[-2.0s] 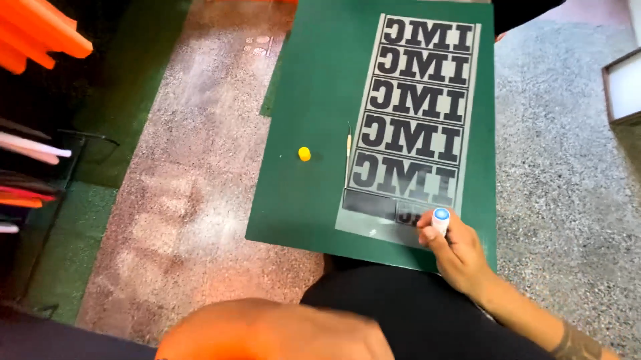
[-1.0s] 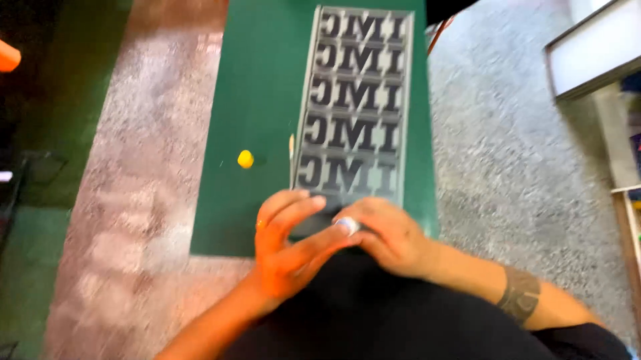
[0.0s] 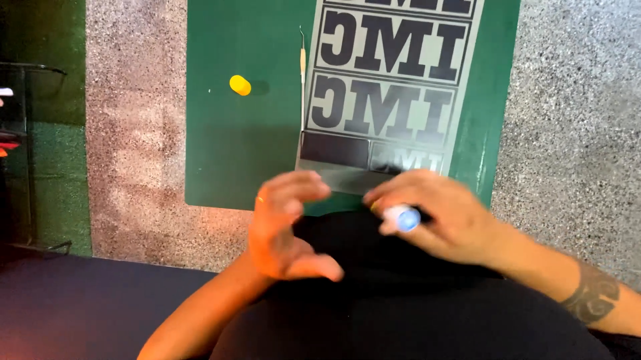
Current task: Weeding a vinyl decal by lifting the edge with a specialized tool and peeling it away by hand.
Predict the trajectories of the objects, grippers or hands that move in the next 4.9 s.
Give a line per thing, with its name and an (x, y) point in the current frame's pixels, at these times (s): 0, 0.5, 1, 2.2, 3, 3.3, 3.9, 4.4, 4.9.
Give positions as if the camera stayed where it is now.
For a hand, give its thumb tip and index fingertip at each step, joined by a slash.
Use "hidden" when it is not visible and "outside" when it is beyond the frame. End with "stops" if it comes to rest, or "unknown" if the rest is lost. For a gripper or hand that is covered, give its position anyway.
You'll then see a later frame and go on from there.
white glue stick with yellow base: (399, 217) (459, 135) (461, 135) (461, 135) (461, 135) (461, 135) (459, 132) stops
left hand: (338, 277)/(297, 208) (294, 158)/(274, 120) (302, 168)/(291, 119) (291, 170)/(297, 136) (267, 149)/(271, 89) (425, 181)/(476, 139) (413, 138)/(473, 134) (337, 166)/(364, 120) (332, 176)/(364, 134)
right hand: (384, 232)/(378, 210) (435, 147)/(452, 105) (335, 181)/(335, 158) (313, 151)/(319, 151) (366, 208)/(376, 196) (446, 161)/(498, 97) (447, 144)/(449, 125) (402, 199)/(421, 191) (370, 171)/(374, 149)

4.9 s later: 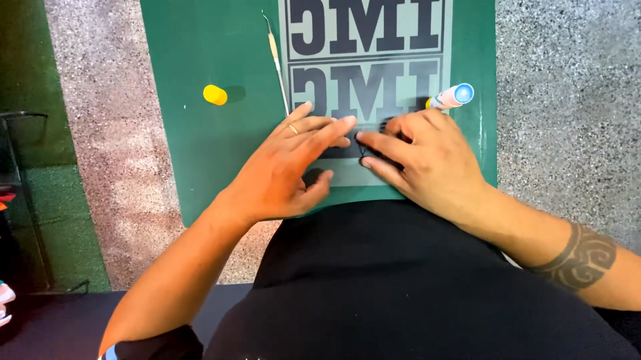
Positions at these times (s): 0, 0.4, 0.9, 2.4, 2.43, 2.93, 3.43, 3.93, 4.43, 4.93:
metal hooked weeding tool: (276, 62) (276, 62) (276, 62) (276, 62) (276, 62) (301, 65) (310, 121) (320, 183) (330, 177) (328, 175)
left hand: (325, 172)/(351, 122) (345, 158)/(368, 132) (346, 155)/(363, 131) (196, 101)/(222, 93) (206, 89)/(229, 83) (247, 43)/(260, 59) unknown
right hand: (365, 160)/(365, 135) (369, 163)/(377, 142) (370, 163)/(380, 149) (368, 171)/(372, 141) (369, 170)/(374, 144) (372, 172)/(371, 150) (373, 166)/(378, 153) (370, 165)/(383, 156) (365, 165)/(364, 143) (365, 165)/(366, 143)

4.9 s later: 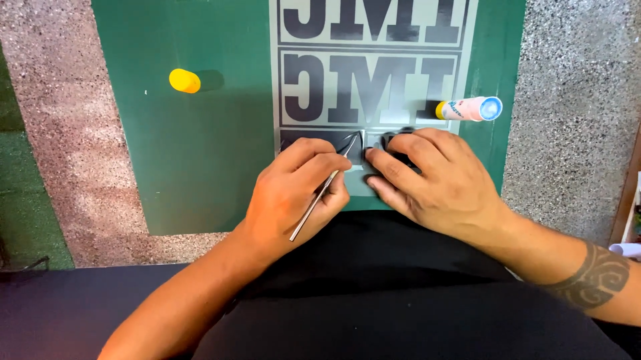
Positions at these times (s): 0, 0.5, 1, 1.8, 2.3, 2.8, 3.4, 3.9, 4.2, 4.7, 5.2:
metal hooked weeding tool: (325, 186) (327, 184) (330, 182) (330, 181) (322, 178) (295, 172) (244, 206) (232, 209) (237, 203) (242, 203) (242, 205)
left hand: (331, 168)/(345, 165) (334, 167)/(347, 163) (335, 164)/(351, 161) (337, 167)/(352, 159) (336, 168)/(333, 170) (312, 166)/(309, 148) (259, 198)/(266, 182) (240, 201)/(240, 202) (246, 192)/(247, 194) stops
right hand: (368, 178)/(372, 153) (368, 178)/(369, 150) (368, 178)/(369, 152) (366, 178)/(371, 138) (373, 171)/(377, 137) (374, 170)/(376, 139) (371, 165)/(386, 158) (292, 172)/(287, 142) (297, 166)/(298, 145) (300, 188)/(305, 171) (296, 198)/(293, 165)

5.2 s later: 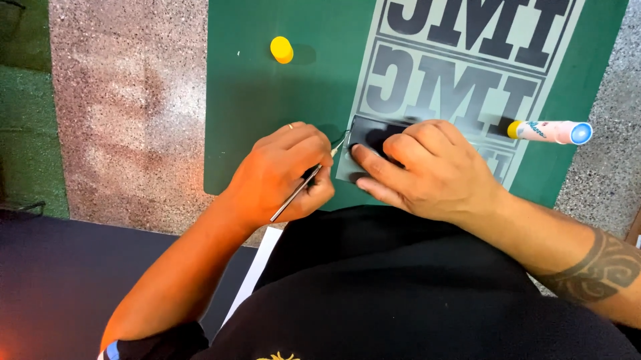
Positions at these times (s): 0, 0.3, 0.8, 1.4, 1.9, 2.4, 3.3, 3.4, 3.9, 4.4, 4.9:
metal hooked weeding tool: (311, 177) (309, 176) (306, 173) (309, 166) (322, 165) (333, 163) (342, 153) (345, 153) (324, 152) (340, 148) (248, 94)
left hand: (313, 164)/(320, 168) (315, 163)/(320, 165) (313, 164)/(317, 163) (312, 155)/(319, 155) (339, 168)/(341, 163) (336, 170)/(346, 159) (335, 162)/(347, 159) (338, 162)/(350, 156) (321, 153)/(334, 157) (325, 160)/(348, 149) (256, 111)/(279, 55)
right hand: (358, 181)/(362, 150) (355, 180)/(352, 139) (364, 172)/(369, 138) (356, 175)/(355, 126) (368, 169)/(378, 140) (371, 167)/(382, 145) (400, 177)/(413, 134) (400, 175)/(413, 133) (415, 186)/(425, 167) (430, 188)/(455, 184) (534, 199)/(557, 221)

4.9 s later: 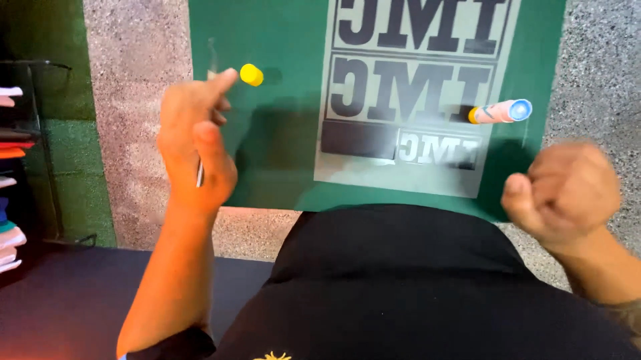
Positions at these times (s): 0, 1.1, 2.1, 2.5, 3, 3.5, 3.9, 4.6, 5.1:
white glue stick with yellow base: (501, 112) (498, 120) (493, 123) (504, 114) stops
metal hooked weeding tool: (207, 115) (311, 129) (311, 129) (307, 110) (319, 110) (329, 117) (329, 118) (327, 110) (331, 119)
left hand: (208, 127)/(235, 81) (459, 299)/(474, 286) (482, 160)/(527, 125) (310, 119)/(296, 68) (299, 112)/(315, 69) (318, 119)/(334, 108) (317, 119)/(337, 110) (315, 112)/(331, 99) (314, 121)/(338, 115)
right hand: (506, 180)/(536, 199) (463, 131)/(475, 113) (471, 134)/(474, 114) (477, 148)/(532, 114) (382, 170)/(394, 139) (385, 161)/(389, 131) (387, 159)/(390, 129) (378, 159)/(383, 114) (378, 159)/(383, 114)

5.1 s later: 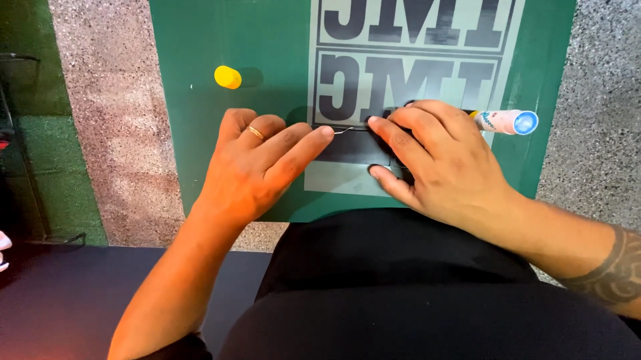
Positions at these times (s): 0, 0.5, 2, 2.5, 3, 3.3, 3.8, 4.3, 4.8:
metal hooked weeding tool: (316, 137) (313, 115) (296, 112) stops
left hand: (298, 132)/(323, 127) (300, 115)/(316, 103) (323, 146)/(357, 129) (293, 147)/(313, 107) (306, 171)/(317, 163) (319, 175)/(325, 165) (319, 172)/(327, 165) (248, 152)/(260, 110) (410, 144)/(465, 60)
right hand: (370, 168)/(374, 120) (369, 167)/(367, 134) (373, 165)/(377, 138) (376, 170)/(396, 137) (377, 174)/(380, 127) (377, 172)/(384, 131) (379, 168)/(366, 131) (422, 215)/(434, 196) (454, 143)/(476, 106)

